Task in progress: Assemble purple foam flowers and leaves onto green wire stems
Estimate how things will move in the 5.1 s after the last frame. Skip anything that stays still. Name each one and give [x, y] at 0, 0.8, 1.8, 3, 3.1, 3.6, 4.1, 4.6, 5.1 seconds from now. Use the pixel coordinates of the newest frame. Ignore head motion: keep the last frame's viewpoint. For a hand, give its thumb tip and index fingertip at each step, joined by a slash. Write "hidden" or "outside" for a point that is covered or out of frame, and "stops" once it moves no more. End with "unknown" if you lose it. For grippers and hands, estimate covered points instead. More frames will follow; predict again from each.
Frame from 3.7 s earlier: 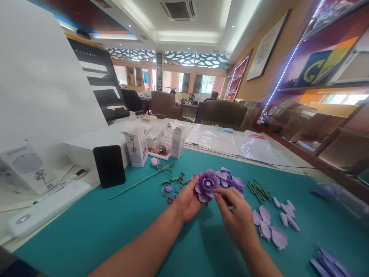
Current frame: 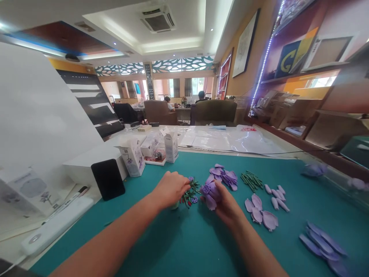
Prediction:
purple flower head: [210, 193] [207, 189] hidden [206, 174] [201, 159] [179, 125] [163, 145] [163, 151] [168, 151]
long green stem with pale purple bud: [156, 202] [146, 211] [146, 213] [155, 199] [163, 185] [191, 182] [196, 185] [195, 184] [200, 184]
left hand: [188, 185]/[183, 192] [192, 197]/[186, 203] [190, 198]/[187, 204] [189, 183]/[185, 194] [187, 173]/[185, 183] [185, 149]/[189, 153] [177, 161]/[180, 161] [173, 163]/[177, 162] [175, 164]/[187, 165]

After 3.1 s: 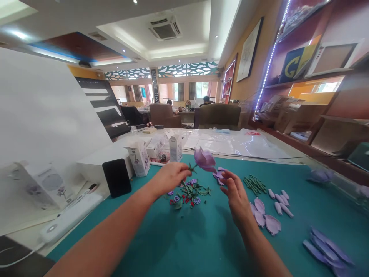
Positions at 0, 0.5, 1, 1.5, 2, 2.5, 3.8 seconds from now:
purple flower head: [205, 160] [185, 129] [170, 147] [170, 153] [174, 152] [174, 152] [317, 169]
long green stem with pale purple bud: [168, 183] [194, 181] [197, 185] [195, 184] [200, 185] [200, 185] outside
left hand: [191, 173]/[189, 182] [190, 150]/[194, 154] [182, 161]/[185, 162] [178, 163]/[182, 163] [180, 164]/[191, 166] [184, 167]/[191, 166] [180, 173]/[187, 177]
right hand: [227, 179]/[223, 173] [194, 199]/[186, 201] [204, 194]/[200, 200] [205, 195]/[203, 199] [209, 194]/[207, 200] [207, 195]/[206, 201] outside

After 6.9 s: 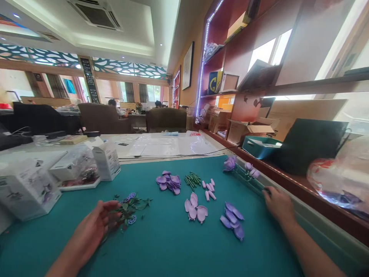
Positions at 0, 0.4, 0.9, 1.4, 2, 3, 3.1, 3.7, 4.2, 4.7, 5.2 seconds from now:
long green stem with pale purple bud: [259, 186] [249, 184] stops
small green connector piece: hidden hidden hidden hidden hidden hidden hidden hidden [163, 179] [129, 215] [113, 202]
left hand: [102, 202]/[111, 209] [99, 200]/[95, 222] [78, 193]/[84, 196] [98, 203]/[105, 202] [124, 233]/[125, 202] [122, 211]/[125, 216] [120, 213]/[127, 214] [126, 212]/[130, 215] [125, 212]/[131, 216] [131, 217]/[138, 211] [112, 202]/[117, 201]
right hand: [263, 191]/[263, 190] [225, 180]/[223, 180] [148, 199]/[147, 201] [145, 210]/[146, 199] [150, 205]/[150, 197] [196, 172]/[195, 172] [198, 171]/[197, 173] [192, 174]/[194, 171] [163, 179]/[163, 174] [130, 213]/[133, 213] [141, 211]/[137, 214]

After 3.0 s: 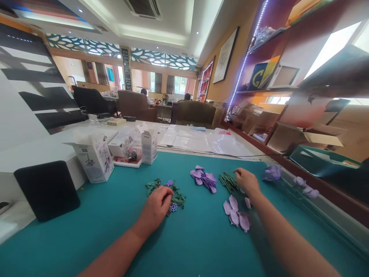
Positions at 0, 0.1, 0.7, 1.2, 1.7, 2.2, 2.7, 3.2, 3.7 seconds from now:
small green connector piece: hidden hidden hidden [204, 173] [178, 201] [163, 184] [164, 186] stops
left hand: [170, 195]/[173, 201] [168, 196]/[173, 199] [173, 197]/[175, 200] [174, 197]/[178, 202] [182, 204]/[185, 199] [163, 185]/[165, 184] [165, 186]/[166, 187] stops
right hand: [237, 173]/[233, 173] [237, 172]/[234, 173] [226, 174]/[228, 171] [205, 173]/[203, 168] [180, 199]/[182, 200] [186, 200]/[180, 201] [177, 217]/[165, 215] [178, 217]/[174, 221] [180, 217]/[179, 224]

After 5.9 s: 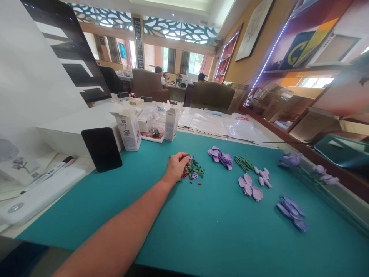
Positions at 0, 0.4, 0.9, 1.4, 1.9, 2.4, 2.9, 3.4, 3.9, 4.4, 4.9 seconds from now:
small green connector piece: [189, 157] [191, 157] [190, 157] [198, 165] [203, 168] stops
small red pin: [199, 184] [199, 184] [199, 183] [203, 173] [206, 167] stops
left hand: [190, 157]/[190, 158] [191, 158]/[191, 158] [191, 158]/[191, 159] [198, 165]/[199, 165] [202, 171]/[204, 172] [202, 171]/[204, 175] [201, 172]/[203, 176] [201, 172]/[202, 177] [202, 170]/[203, 175] [203, 169]/[203, 172] [202, 169]/[203, 172]

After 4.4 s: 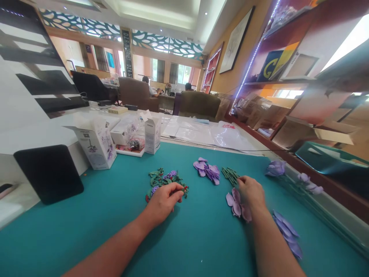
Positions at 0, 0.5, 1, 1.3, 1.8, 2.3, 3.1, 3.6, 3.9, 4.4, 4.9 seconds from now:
small green connector piece: [184, 190] [183, 189] [181, 188] [178, 186] [178, 186] [181, 187] [183, 190] stops
small red pin: [186, 189] [186, 189] [182, 188] [179, 185] [179, 185] [183, 188] [185, 190] hidden hidden hidden hidden
short green stem segment: [235, 181] [233, 182] [203, 178] [191, 190] [189, 188] [190, 185] [191, 188] [189, 189] stops
left hand: [183, 192]/[185, 195] [183, 192]/[184, 194] [179, 190]/[184, 187] [176, 190]/[181, 188] [178, 187]/[180, 189] [180, 191]/[185, 189] [181, 194]/[187, 192] [181, 192]/[186, 193] [181, 192]/[184, 197] [182, 192]/[186, 199] [182, 194]/[182, 202]
right hand: [240, 179]/[236, 181] [236, 183]/[234, 186] [208, 179]/[204, 178] [193, 187]/[190, 189] [193, 186]/[191, 183] [193, 184]/[191, 183] [194, 182]/[195, 190] [193, 184]/[193, 191] [192, 184]/[192, 191] [192, 185]/[191, 191] [189, 185]/[192, 198]

